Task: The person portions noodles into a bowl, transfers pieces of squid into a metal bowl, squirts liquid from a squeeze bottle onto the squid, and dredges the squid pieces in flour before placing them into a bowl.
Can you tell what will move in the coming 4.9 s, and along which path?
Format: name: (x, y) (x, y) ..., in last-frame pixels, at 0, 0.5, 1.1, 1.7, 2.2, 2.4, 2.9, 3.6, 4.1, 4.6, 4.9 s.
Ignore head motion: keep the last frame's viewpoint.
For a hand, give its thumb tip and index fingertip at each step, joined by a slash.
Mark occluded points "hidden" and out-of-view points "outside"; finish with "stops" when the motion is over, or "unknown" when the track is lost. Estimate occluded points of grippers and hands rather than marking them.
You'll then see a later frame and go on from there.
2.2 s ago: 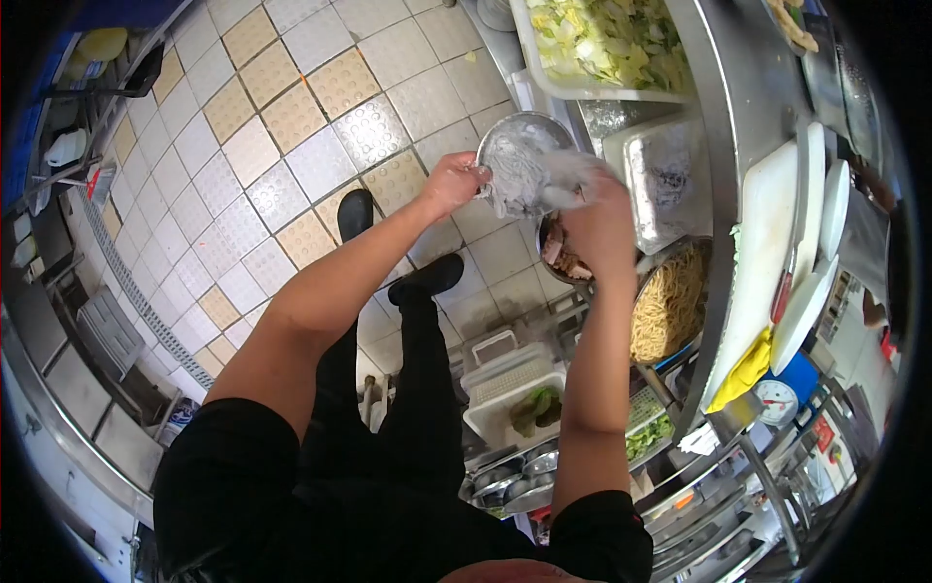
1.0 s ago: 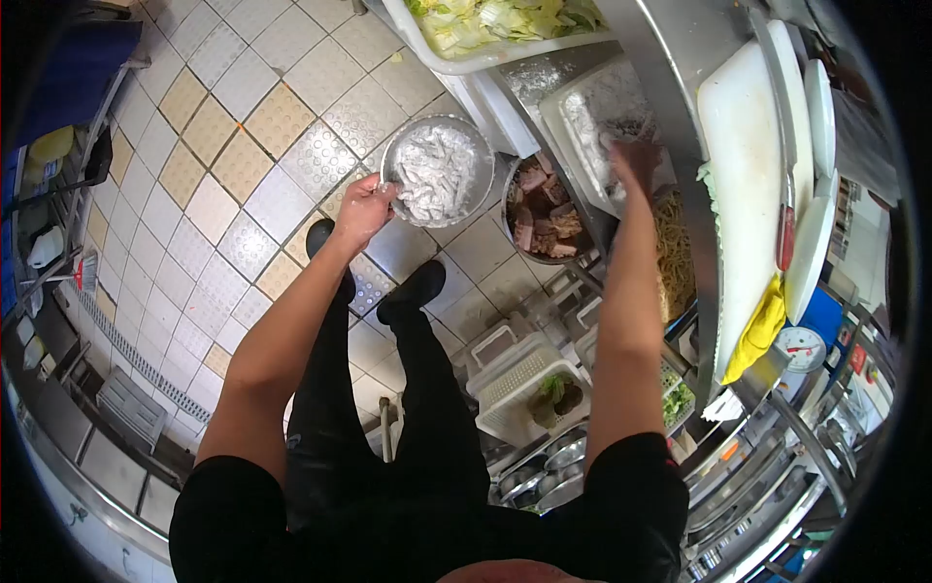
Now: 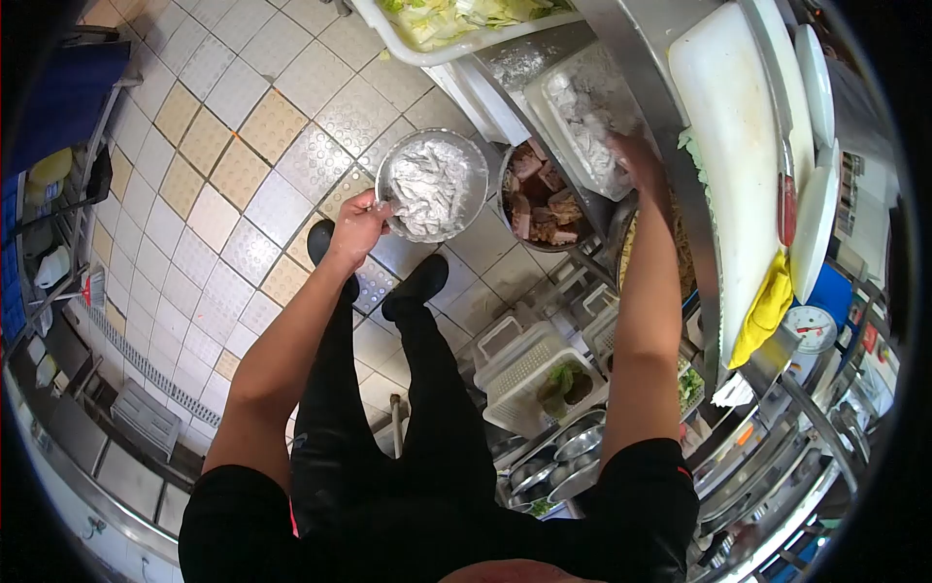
round metal bowl: (431, 185) (433, 187) (433, 187) (441, 191) (450, 191) (452, 189) (471, 182) (464, 181) (462, 185) (454, 188) (464, 178)
bunch of translucent white noodles: (597, 134) (604, 126) (612, 120) (615, 121) (589, 106) (599, 110) (603, 182) (492, 195) (489, 175) (522, 220) (587, 265)
left hand: (396, 202)/(400, 203) (393, 205)/(396, 205) (394, 202)/(393, 209) (401, 207)/(405, 209) (411, 205)/(410, 212) (411, 204)/(410, 211) (436, 197)/(438, 202) (417, 203)/(422, 204) (420, 205)/(425, 205) (416, 202)/(416, 209) (423, 188)/(423, 197)
right hand: (599, 132)/(604, 133) (628, 127)/(643, 124) (642, 141)/(655, 135) (643, 128)/(651, 122) (584, 102)/(598, 92) (607, 116)/(621, 105) (634, 175)/(619, 154) (504, 217)/(507, 187) (491, 193)/(493, 161) (536, 242)/(535, 203) (598, 290)/(605, 251)

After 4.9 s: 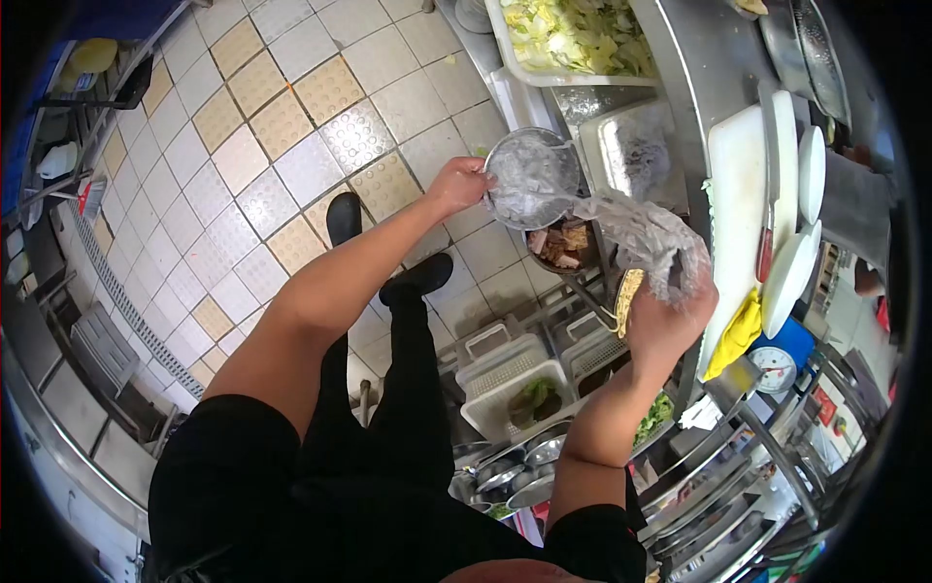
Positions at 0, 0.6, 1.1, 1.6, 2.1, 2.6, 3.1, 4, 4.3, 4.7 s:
round metal bowl: (532, 179) (526, 179) (518, 181) (528, 179) (532, 181) (523, 184) (515, 192) (526, 198) (531, 191) (539, 190)
bunch of translucent white noodles: (651, 238) (693, 293) (609, 224) (542, 174) (617, 213) (644, 146) (632, 151) (641, 170) (642, 185) (638, 229)
left hand: (496, 178)/(493, 185) (490, 180)/(492, 183) (484, 182)/(483, 187) (494, 183)/(493, 187) (498, 185)/(497, 188) (487, 187)/(490, 188) (479, 197)/(481, 197) (492, 199)/(489, 204) (497, 194)/(493, 200) (504, 195)/(506, 199)
right hand: (654, 254)/(663, 230) (701, 300)/(712, 272) (608, 240)/(614, 208) (540, 197)/(552, 177) (604, 213)/(610, 191) (637, 166)/(644, 168) (624, 169)/(638, 153) (637, 179)/(646, 177) (657, 195)/(658, 193) (650, 242)/(664, 227)

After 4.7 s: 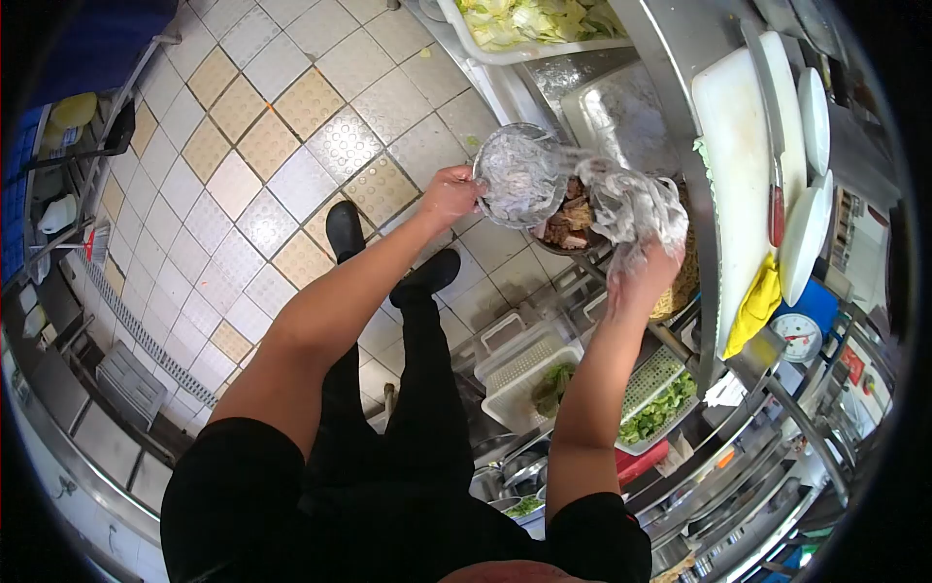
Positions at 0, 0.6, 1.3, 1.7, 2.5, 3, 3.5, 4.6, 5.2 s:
bunch of translucent white noodles: (631, 204) (601, 211) (714, 220) (658, 176) (532, 182) (545, 201) (572, 176) (620, 119) (628, 112)
left hand: (486, 185)/(489, 189) (472, 191)/(473, 194) (473, 180)/(469, 186) (476, 181)/(476, 185) (471, 179)/(477, 177) (474, 177)/(480, 171) (481, 180)/(486, 180) (471, 185)/(477, 181) (468, 189)/(472, 187)
right hand: (645, 218)/(660, 198) (616, 233)/(633, 203) (674, 210)/(721, 174) (654, 200)/(679, 157) (547, 199)/(543, 174) (557, 209)/(557, 191) (582, 186)/(580, 172) (611, 130)/(615, 127) (606, 125)/(618, 114)

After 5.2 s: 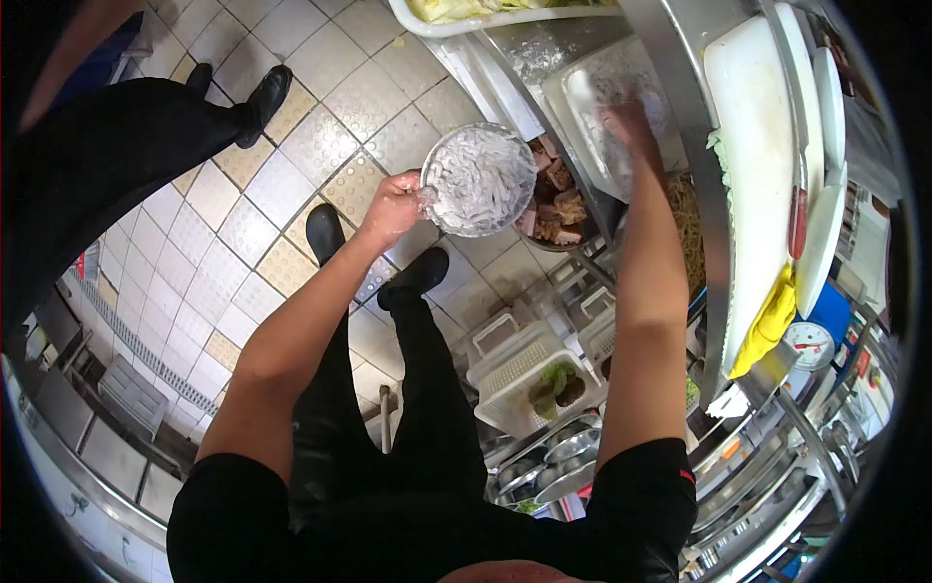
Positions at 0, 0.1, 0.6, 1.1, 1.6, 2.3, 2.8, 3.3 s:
round metal bowl: (478, 179) (476, 178) (482, 162) (496, 164) (480, 173) (474, 167) (492, 163) (476, 176)
bunch of translucent white noodles: (620, 95) (615, 96) (627, 135) (634, 145) (619, 135) (617, 98) (529, 147) (622, 99)
left hand: (434, 194)/(438, 192) (434, 192)/(435, 194) (440, 176)/(433, 186) (447, 175)/(448, 177) (432, 191)/(433, 188) (428, 189)/(430, 185) (447, 180)/(448, 181) (429, 192)/(430, 195)
right hand: (596, 110)/(609, 97) (594, 112)/(606, 96) (630, 139)/(635, 126) (615, 160)/(621, 152) (605, 144)/(610, 145) (596, 109)/(606, 109) (550, 159)/(550, 133) (611, 116)/(616, 111)

